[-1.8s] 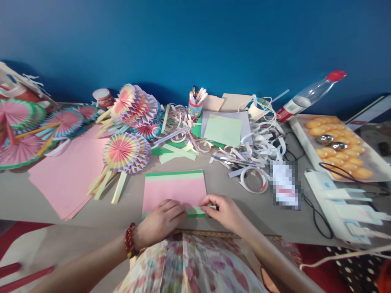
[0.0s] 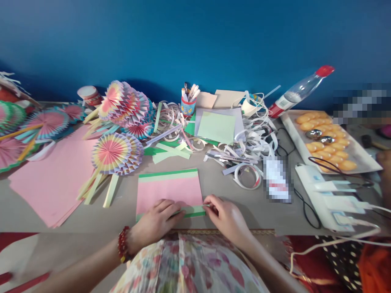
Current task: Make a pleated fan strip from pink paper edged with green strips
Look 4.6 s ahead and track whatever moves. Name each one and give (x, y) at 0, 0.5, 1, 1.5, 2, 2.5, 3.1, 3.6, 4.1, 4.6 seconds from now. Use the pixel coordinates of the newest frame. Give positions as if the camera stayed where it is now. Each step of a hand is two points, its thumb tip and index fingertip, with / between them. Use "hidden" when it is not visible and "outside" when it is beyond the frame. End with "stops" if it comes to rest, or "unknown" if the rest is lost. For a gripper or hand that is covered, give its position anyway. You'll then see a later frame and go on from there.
left hand: (178, 219)/(184, 213) (178, 219)/(185, 213) (178, 219)/(185, 213) (178, 219)/(184, 213) (176, 217)/(184, 213) (190, 218)/(193, 215) (195, 214)/(203, 208) stops
right hand: (207, 206)/(205, 208) (207, 206)/(205, 208) (207, 206)/(205, 208) (209, 205)/(208, 207) (213, 214)/(206, 207) (215, 210)/(211, 208) (213, 212)/(205, 208) (213, 214)/(203, 208) (211, 208)/(205, 205) (215, 212)/(206, 207)

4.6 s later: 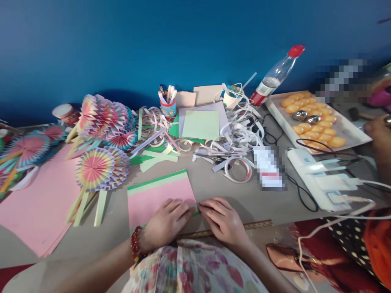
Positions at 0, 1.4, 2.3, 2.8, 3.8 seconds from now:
left hand: (187, 217)/(194, 210) (186, 216)/(192, 210) (186, 217)/(193, 210) (184, 216)/(187, 214) (187, 216)/(195, 206)
right hand: (207, 213)/(198, 209) (205, 215)/(197, 208) (201, 218)/(196, 207) (198, 221)/(197, 205) (205, 202)/(200, 197)

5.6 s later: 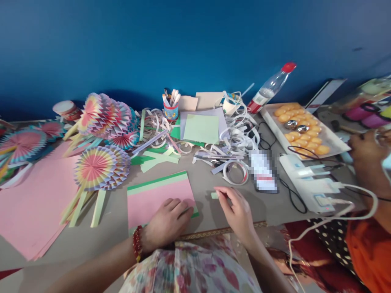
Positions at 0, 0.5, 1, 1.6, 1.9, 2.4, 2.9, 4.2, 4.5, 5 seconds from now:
pink paper sheet with green edge strips: (161, 201) (161, 201) (161, 201) (158, 204) (172, 186) (183, 192) (181, 193) stops
black-handled scissors: (225, 159) (225, 159) (219, 163) (232, 156) (240, 164) (223, 217) (206, 196) (214, 197) stops
small light green paper scrap: (214, 195) (216, 186) stops
left hand: (187, 218)/(192, 211) (188, 226)/(197, 208) (177, 230)/(188, 210) (172, 219)/(176, 224) (144, 191)/(153, 196) (173, 173)/(170, 176) (174, 172)/(175, 172) (176, 172)/(179, 169) stops
right hand: (220, 194)/(215, 192) (228, 170)/(223, 165) (222, 165)/(221, 165) (233, 157)/(227, 151) (234, 160)/(225, 157) (207, 196)/(203, 189) (204, 192)/(202, 188) (212, 198)/(206, 190) stops

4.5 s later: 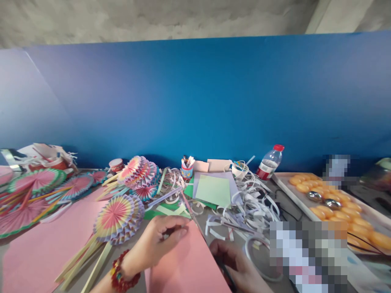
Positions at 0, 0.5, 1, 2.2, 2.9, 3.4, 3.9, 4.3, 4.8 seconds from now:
pink paper sheet with green edge strips: (186, 264) (185, 264) (185, 264) (184, 263) (167, 270) (167, 282) (167, 284) (168, 288) (175, 285)
black-handled scissors: (214, 256) (213, 255) (213, 255) (211, 244) (222, 221) (238, 237) (251, 245) (243, 236) (242, 242)
left hand: (184, 229)/(189, 226) (183, 229)/(188, 227) (182, 228)/(188, 228) (183, 228)/(187, 227) outside outside outside outside outside/(177, 282)
right hand: (217, 267)/(214, 264) (218, 268)/(214, 264) (216, 267)/(215, 264) (217, 257)/(217, 257) (218, 233)/(222, 233) (241, 245)/(247, 246) (257, 251)/(264, 255) (247, 240)/(250, 240) (210, 291)/(199, 269)

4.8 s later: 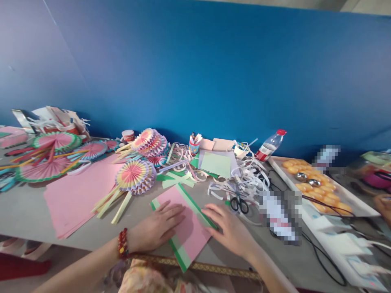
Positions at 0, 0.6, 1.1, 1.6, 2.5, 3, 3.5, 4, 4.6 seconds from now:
pink paper sheet with green edge strips: (183, 223) (184, 221) (184, 222) (183, 222) (187, 209) (187, 207) (186, 204) stops
left hand: (174, 228)/(187, 218) (164, 218)/(167, 198) (156, 224)/(159, 202) (159, 219)/(157, 198) (176, 248)/(187, 228) (175, 233)/(176, 233) (168, 230)/(170, 233) (168, 228)/(169, 232) (168, 223)/(165, 227)
right hand: (212, 225)/(204, 213) (210, 233)/(201, 220) (209, 234)/(202, 219) (210, 233)/(201, 219) (205, 244)/(203, 227) (207, 239)/(206, 241) (210, 235)/(206, 237) (208, 231)/(206, 237) (208, 226)/(209, 232)

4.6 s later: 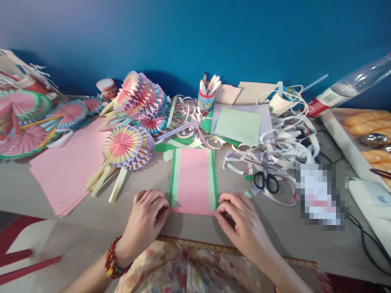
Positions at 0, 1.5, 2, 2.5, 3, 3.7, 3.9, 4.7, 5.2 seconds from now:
left hand: (171, 206)/(168, 209) (167, 209)/(170, 214) (168, 208)/(170, 211) (168, 208)/(168, 211) (168, 207)/(168, 211) (166, 207)/(169, 203) (165, 208)/(170, 202) (171, 216)/(191, 215) (170, 244)/(181, 211)
right hand: (221, 210)/(222, 217) (220, 213)/(219, 218) (220, 211)/(220, 217) (219, 211)/(220, 217) (220, 212)/(221, 219) (219, 210)/(220, 217) (220, 211)/(217, 214) (226, 214)/(212, 216) (224, 214)/(210, 215)

